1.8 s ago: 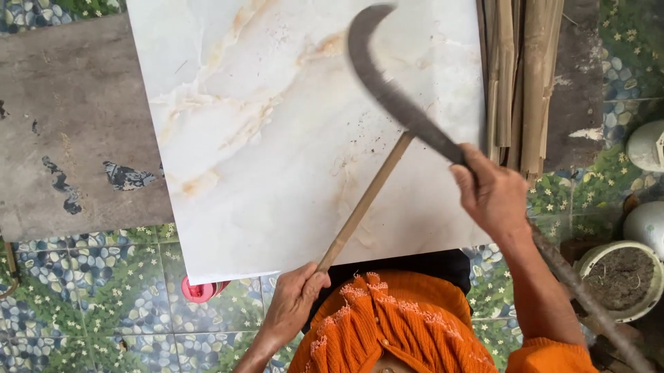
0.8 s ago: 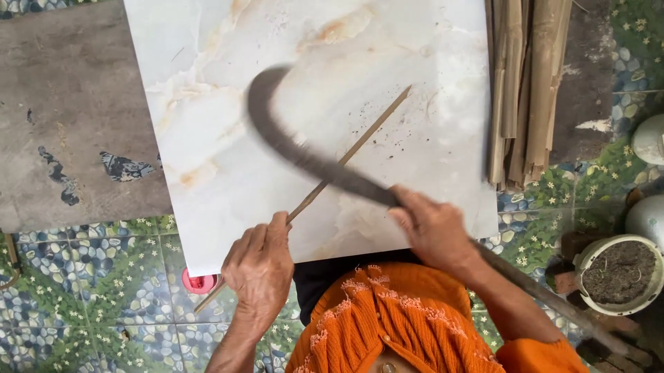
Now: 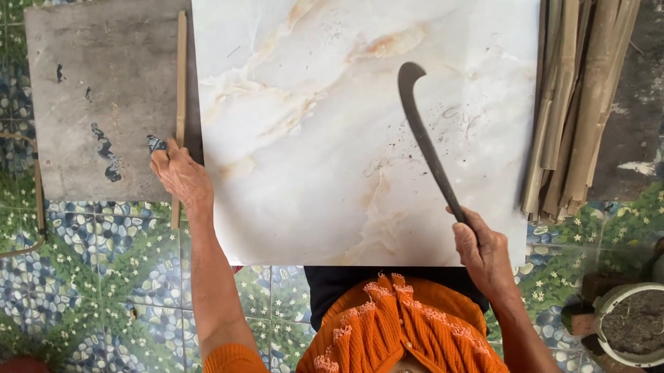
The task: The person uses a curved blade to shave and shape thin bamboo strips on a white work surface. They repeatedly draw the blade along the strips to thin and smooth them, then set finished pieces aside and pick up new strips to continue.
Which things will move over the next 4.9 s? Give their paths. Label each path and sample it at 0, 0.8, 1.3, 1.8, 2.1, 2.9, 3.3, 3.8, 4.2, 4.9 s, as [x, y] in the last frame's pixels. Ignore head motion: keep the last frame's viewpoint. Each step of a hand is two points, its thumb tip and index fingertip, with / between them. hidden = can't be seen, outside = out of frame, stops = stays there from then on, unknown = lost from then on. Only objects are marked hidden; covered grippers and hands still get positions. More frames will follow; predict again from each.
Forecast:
long-handled curved billhook: [456, 210] [440, 213] [433, 216] [440, 216] [428, 187] [506, 75] [506, 60] [512, 53] stops
left hand: [184, 150]/[170, 140] [346, 192]/[349, 195] [421, 209]/[420, 227] [416, 192]/[421, 210] [402, 160]/[406, 182] [397, 197]/[403, 203] [391, 202]/[396, 207] [391, 205]/[397, 210] [397, 208]/[401, 213] [394, 210]/[402, 212]
right hand: [459, 225]/[449, 213] [437, 227]/[432, 215] [423, 238]/[434, 211] [436, 272]/[455, 225] [452, 280]/[467, 253] [489, 175]/[510, 154] [490, 156]/[509, 139] [491, 151]/[513, 133] [489, 153]/[512, 134] [601, 162]/[616, 147]

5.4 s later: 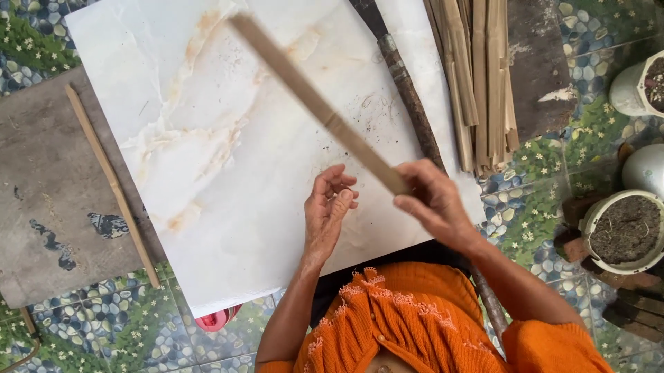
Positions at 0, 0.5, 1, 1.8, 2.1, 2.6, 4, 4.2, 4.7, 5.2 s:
long-handled curved billhook: [384, 37] [384, 37] [378, 41] [405, 10] outside [398, 86] [295, 255] [306, 228] [297, 257] [302, 254]
wide flat bamboo strip: [327, 116] [301, 137] [309, 172] [288, 197] [277, 196] [256, 202] [188, 277] [187, 275] [181, 278] [196, 271]
left hand: [348, 187]/[345, 170] [344, 184]/[344, 167] [310, 196]/[311, 174] [272, 215]/[291, 192] [269, 225]/[272, 186] [266, 249]/[248, 207] [110, 364]/[129, 345] [108, 360]/[123, 348] [113, 355]/[128, 349] [131, 341]/[156, 345]
right hand: [395, 198]/[398, 175] [360, 230]/[364, 208] [407, 125]/[416, 94] [429, 75]/[424, 68] [456, 23]/[442, 26] [419, 125]/[414, 114] [309, 266]/[324, 262] [318, 238]/[332, 240] [310, 269]/[323, 266] [315, 265]/[324, 266]

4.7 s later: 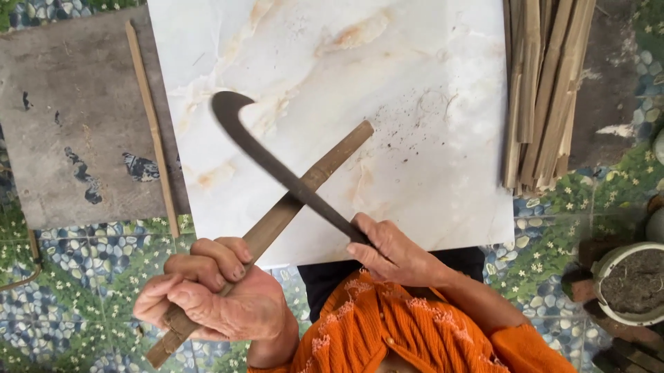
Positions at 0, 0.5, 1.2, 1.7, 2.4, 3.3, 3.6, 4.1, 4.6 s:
long-handled curved billhook: [355, 234] [352, 234] [370, 205] [383, 196] [356, 238] [360, 227] [376, 206] [376, 203] [381, 201]
wide flat bamboo strip: [271, 226] [275, 224] [272, 225] [282, 219] [284, 224] [277, 217] [277, 218] [280, 221] [284, 219]
left hand: [182, 289]/[189, 286] [195, 280]/[209, 289] [201, 278]/[200, 291] [222, 278]/[202, 297] [224, 281]/[207, 301] [217, 282]/[196, 285] [215, 278]/[199, 287] [226, 286]/[205, 291] [234, 287]/[208, 288]
right hand: [348, 250]/[359, 251] [350, 248]/[357, 251] [369, 222]/[374, 226] [379, 211]/[386, 216] [358, 255]/[361, 257] [359, 244]/[360, 244] [371, 220]/[380, 223] [370, 218]/[384, 223] [377, 214]/[381, 219]

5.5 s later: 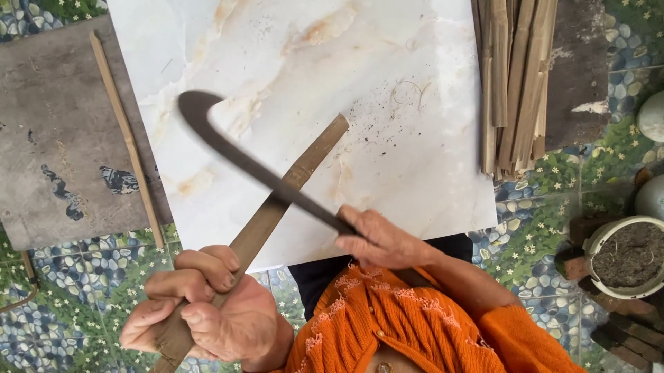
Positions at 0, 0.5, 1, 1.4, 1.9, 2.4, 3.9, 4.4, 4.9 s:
long-handled curved billhook: [341, 226] [344, 212] [349, 199] [344, 215] [352, 206] [358, 210] [354, 190] [347, 179] [333, 207]
wide flat bamboo strip: [258, 229] [260, 227] [259, 228] [266, 225] [273, 235] [287, 232] hidden hidden hidden
left hand: [193, 303]/[183, 312] [175, 314]/[180, 310] [190, 312]/[179, 311] [183, 308]/[194, 308] [181, 370]/[227, 328] [254, 342]/[273, 336] unknown
right hand: [341, 242]/[347, 242] [343, 227]/[348, 228] [345, 215]/[355, 218] [344, 231]/[350, 232] [352, 224]/[358, 227] [353, 228]/[359, 233] [350, 207]/[354, 212] [339, 194]/[353, 200] [331, 221]/[336, 221]

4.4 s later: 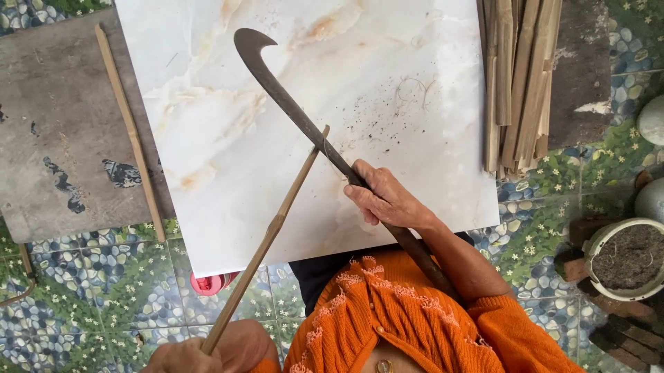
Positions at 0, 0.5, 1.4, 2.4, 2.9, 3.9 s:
long-handled curved billhook: [352, 176] [338, 203] [351, 200] [344, 219] [344, 231] [348, 209]
right hand: [344, 190]/[357, 197] [336, 217]/[341, 217] [344, 217]/[350, 222] [344, 235]/[347, 238] [343, 247]/[349, 247] [347, 226]/[351, 230]

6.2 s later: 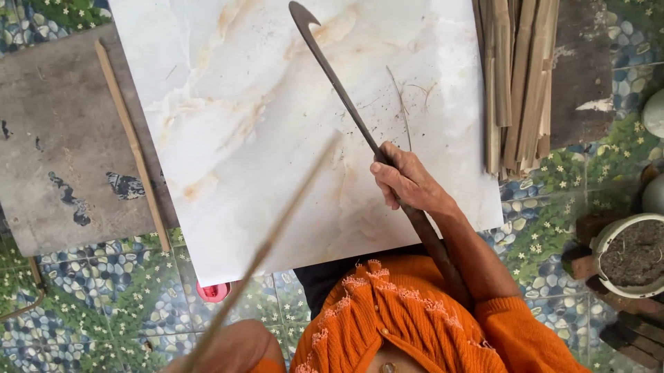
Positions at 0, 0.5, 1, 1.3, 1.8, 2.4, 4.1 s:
long-handled curved billhook: [379, 154] [327, 248] [336, 246] [355, 194] [362, 188] [367, 188] [383, 165]
wide flat bamboo strip: hidden [262, 234] [265, 239] [264, 235] [268, 236] [275, 235] [239, 248]
right hand: [371, 165]/[378, 183] [326, 264]/[335, 256] [334, 259]/[331, 252] [351, 209]/[360, 213] [358, 201]/[366, 207] [361, 202]/[373, 208] [376, 184]/[387, 189]

